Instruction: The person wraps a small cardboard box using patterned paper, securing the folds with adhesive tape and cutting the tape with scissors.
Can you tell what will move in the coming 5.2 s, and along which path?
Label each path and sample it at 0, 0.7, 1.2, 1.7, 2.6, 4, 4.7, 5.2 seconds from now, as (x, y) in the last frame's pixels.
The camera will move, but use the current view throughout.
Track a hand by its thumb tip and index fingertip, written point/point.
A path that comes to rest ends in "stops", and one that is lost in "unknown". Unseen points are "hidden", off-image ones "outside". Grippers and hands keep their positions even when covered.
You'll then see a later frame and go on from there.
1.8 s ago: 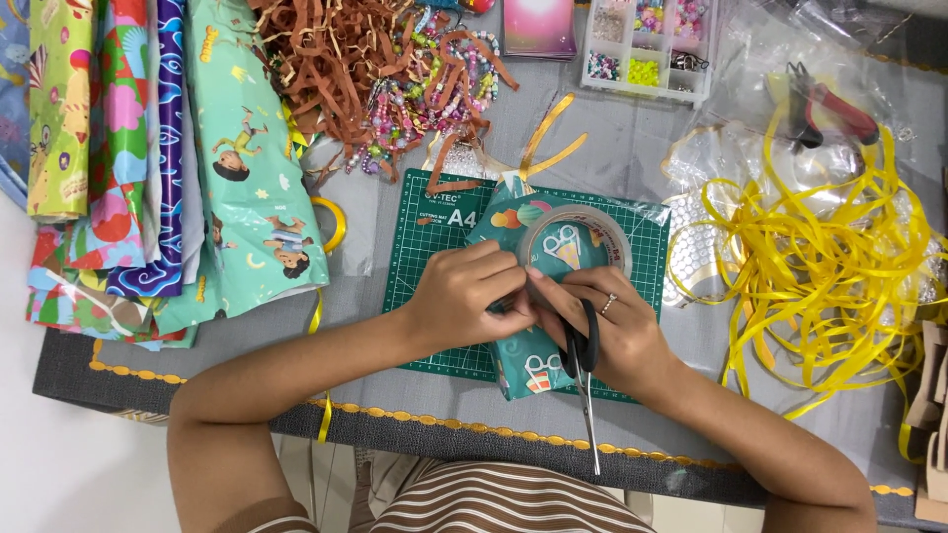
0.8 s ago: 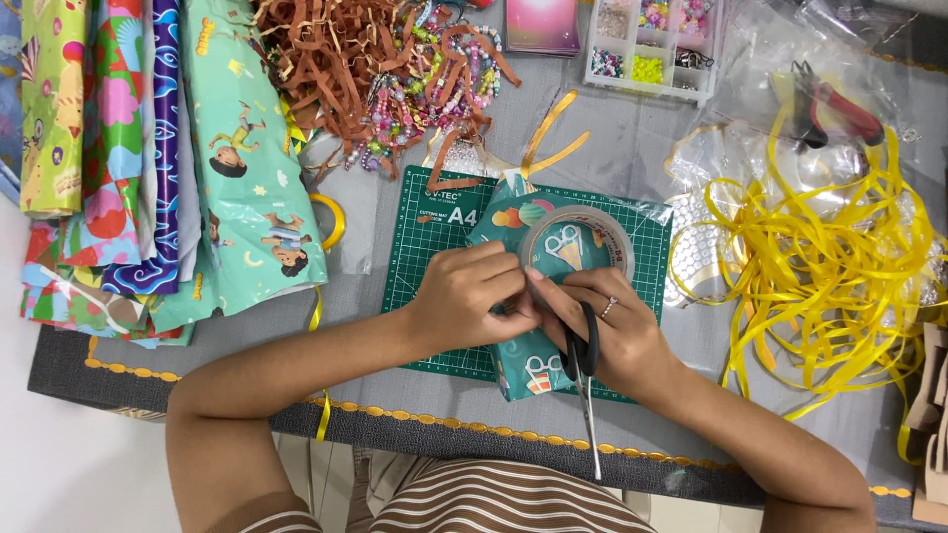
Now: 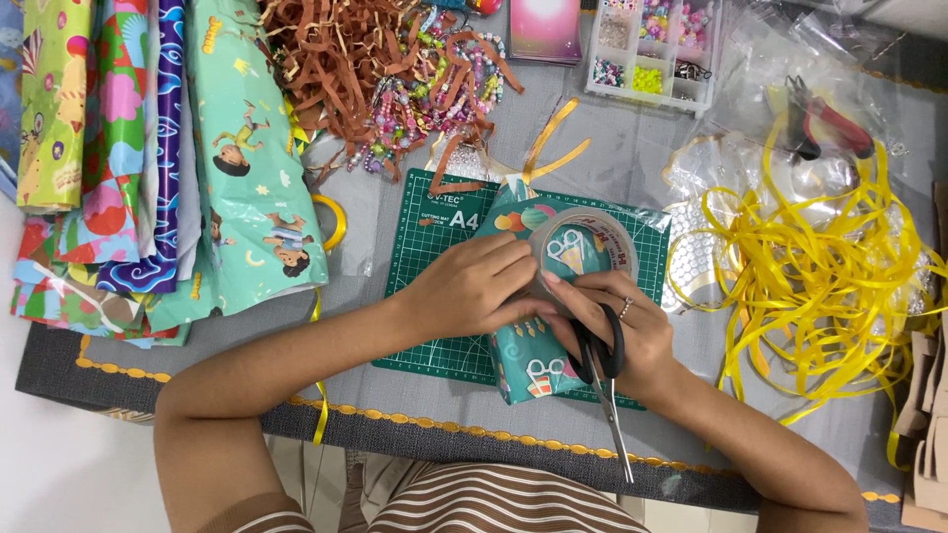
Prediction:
roll of clear tape: (582, 258) (583, 257) (582, 300) (537, 344) (473, 307) (414, 306) (353, 247) (353, 247)
black-handled scissors: (606, 385) (608, 388) (699, 365) (672, 299) (599, 297) (482, 282) (520, 215) (742, 264)
cut strip of clear tape: hidden hidden hidden hidden hidden hidden (430, 185) (493, 281)
left hand: (554, 303)/(529, 279) (531, 292)/(535, 274) (526, 302)/(509, 315) (494, 283)/(476, 320) (438, 269)/(392, 255) (405, 274)/(357, 285) (412, 178)/(364, 198) (523, 334)/(434, 303)
right hand: (552, 306)/(545, 274) (552, 309)/(549, 273) (591, 341)/(586, 274) (600, 350)/(544, 278) (615, 342)/(631, 272) (511, 296)/(546, 276) (549, 262)/(563, 206) (758, 268)/(730, 288)

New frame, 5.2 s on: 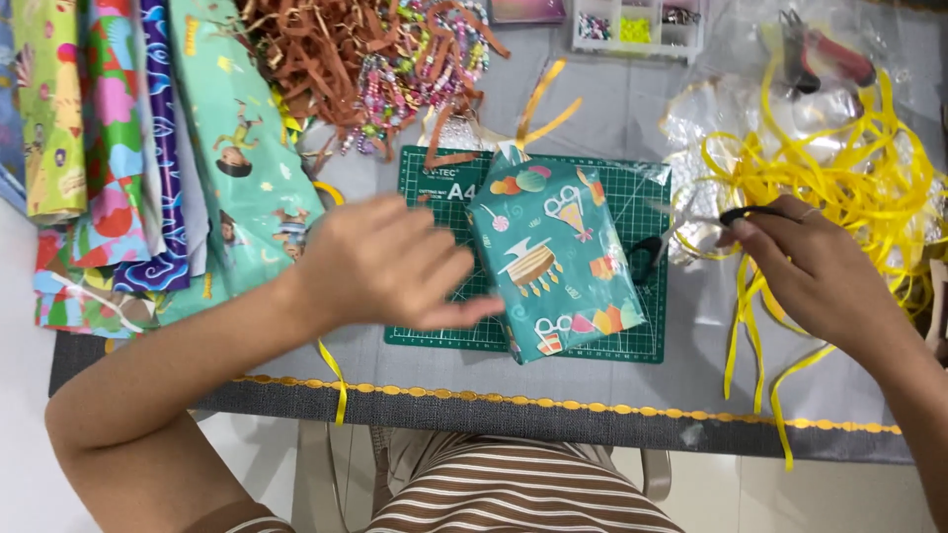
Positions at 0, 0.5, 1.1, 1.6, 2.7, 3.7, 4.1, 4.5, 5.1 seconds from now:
box wrapped in teal patterned paper: (551, 256) (551, 256) (551, 256) (548, 253) (561, 294) (564, 316) (554, 318) (551, 326) (553, 327)
black-handled scissors: (726, 221) (704, 266) stops
cut strip of clear tape: (472, 259) (549, 356) (548, 331) (570, 235) hidden hidden hidden hidden hidden
left hand: (508, 307)/(419, 286) (555, 381)/(476, 347) (531, 341)/(452, 327) (505, 270)/(458, 218) (530, 308)/(547, 286) (550, 352)/(554, 238) (527, 335)/(556, 265) (515, 331)/(559, 291) (536, 320)/(553, 320)
right hand: (743, 223)/(719, 246) (632, 337)/(606, 310) (579, 302)/(565, 306) (582, 254)/(628, 155) (604, 308)/(617, 295) (583, 340)/(601, 263) (601, 315)/(647, 289) (603, 319)/(657, 322) (605, 319)/(676, 326)

